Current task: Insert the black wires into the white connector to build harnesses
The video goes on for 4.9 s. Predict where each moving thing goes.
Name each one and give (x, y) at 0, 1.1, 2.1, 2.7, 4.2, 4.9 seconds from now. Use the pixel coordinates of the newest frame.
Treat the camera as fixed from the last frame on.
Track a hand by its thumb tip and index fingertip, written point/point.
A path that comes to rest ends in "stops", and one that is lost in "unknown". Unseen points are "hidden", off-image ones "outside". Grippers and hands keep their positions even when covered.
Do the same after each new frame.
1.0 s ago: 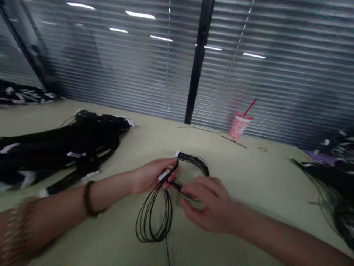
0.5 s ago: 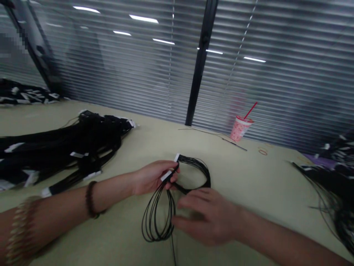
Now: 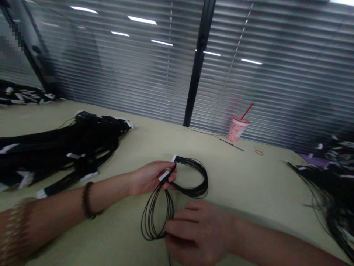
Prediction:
black wire harness with white connectors: (168, 183) (167, 183) (165, 194) (164, 194) (163, 197) (165, 199)
left hand: (175, 165)/(177, 173) (174, 164)/(177, 172) (179, 164)/(181, 169) (178, 165)/(181, 175) (181, 168)/(183, 181) (182, 170)/(185, 184)
right hand: (175, 247)/(173, 241) (179, 223)/(184, 227) (201, 168)/(198, 175) (189, 185)/(187, 191) (185, 185)/(185, 192) (183, 185)/(183, 192)

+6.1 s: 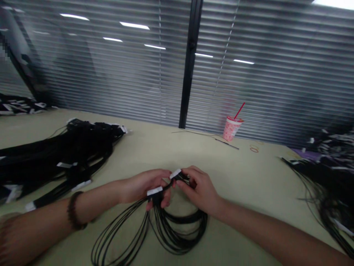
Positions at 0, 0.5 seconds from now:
black wire harness with white connectors: (158, 202) (166, 196)
left hand: (171, 174)/(178, 188) (169, 185)/(182, 182)

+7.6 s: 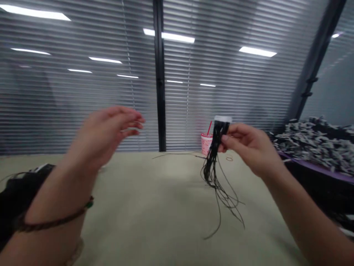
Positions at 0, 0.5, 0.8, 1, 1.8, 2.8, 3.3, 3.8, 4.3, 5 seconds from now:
black wire harness with white connectors: (213, 159) (197, 188) (197, 183) (191, 179) (112, 152) (148, 166) (164, 196) (202, 188) (196, 177) (207, 164)
left hand: (150, 119)/(153, 119) (192, 160)/(189, 161) (188, 153)/(186, 154) (180, 144)/(179, 145) (65, 108)/(53, 107) (124, 117)/(127, 129) (144, 120)/(143, 138) (188, 139)/(186, 142) (191, 163)/(191, 160) (192, 162)/(186, 168)
right hand: (222, 138)/(222, 136) (194, 167)/(194, 171) (194, 166)/(192, 165) (190, 171)/(190, 171) (193, 170)/(193, 172) (232, 161)/(209, 143) (218, 225)/(192, 217) (200, 152)/(199, 162) (208, 143)/(207, 154) (223, 130)/(224, 135)

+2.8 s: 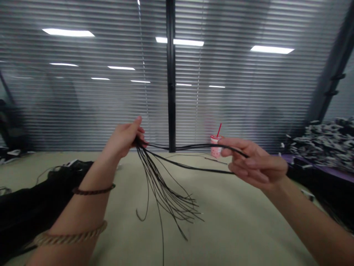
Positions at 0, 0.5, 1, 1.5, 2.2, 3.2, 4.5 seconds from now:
black wire harness with white connectors: (163, 164) (178, 192) (213, 188) (208, 176) (218, 165) (204, 168) (210, 176)
left hand: (142, 120)/(144, 130) (159, 122)/(157, 138) (200, 141)/(197, 143) (203, 164)/(202, 160) (203, 163)/(197, 168) (208, 167)/(210, 176) (193, 146)/(191, 155)
right hand: (244, 162)/(221, 145) (231, 221)/(204, 214) (211, 153)/(211, 163) (219, 145)/(219, 155) (234, 133)/(235, 137) (218, 152)/(224, 162) (218, 146)/(217, 152)

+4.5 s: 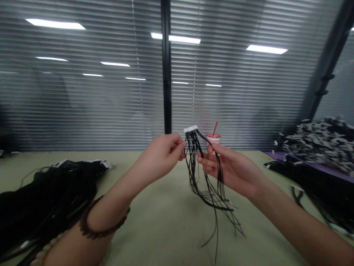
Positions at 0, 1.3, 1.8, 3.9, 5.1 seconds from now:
black wire harness with white connectors: (204, 174) (206, 171) (206, 175) (199, 169) (194, 177)
left hand: (187, 145)/(184, 153) (182, 136)/(179, 153) (209, 167)/(198, 191) (189, 147)/(188, 155) (209, 163)/(216, 188)
right hand: (212, 145)/(211, 150) (216, 141)/(212, 142) (211, 147)/(212, 154) (213, 157)/(202, 153) (204, 155)/(201, 160)

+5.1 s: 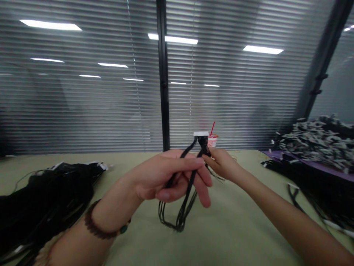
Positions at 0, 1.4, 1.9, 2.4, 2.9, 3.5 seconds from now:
black wire harness with white connectors: (191, 177) (165, 176) (151, 184) (148, 185) (155, 188) (162, 194)
left hand: (204, 162)/(211, 187) (165, 132)/(173, 129) (144, 129)/(151, 127) (134, 117)/(153, 126) (154, 131)/(164, 144) (164, 144)/(171, 145)
right hand: (200, 155)/(198, 160) (168, 225)/(168, 218) (174, 251)/(162, 228) outside/(155, 249) outside/(166, 245) outside/(162, 243)

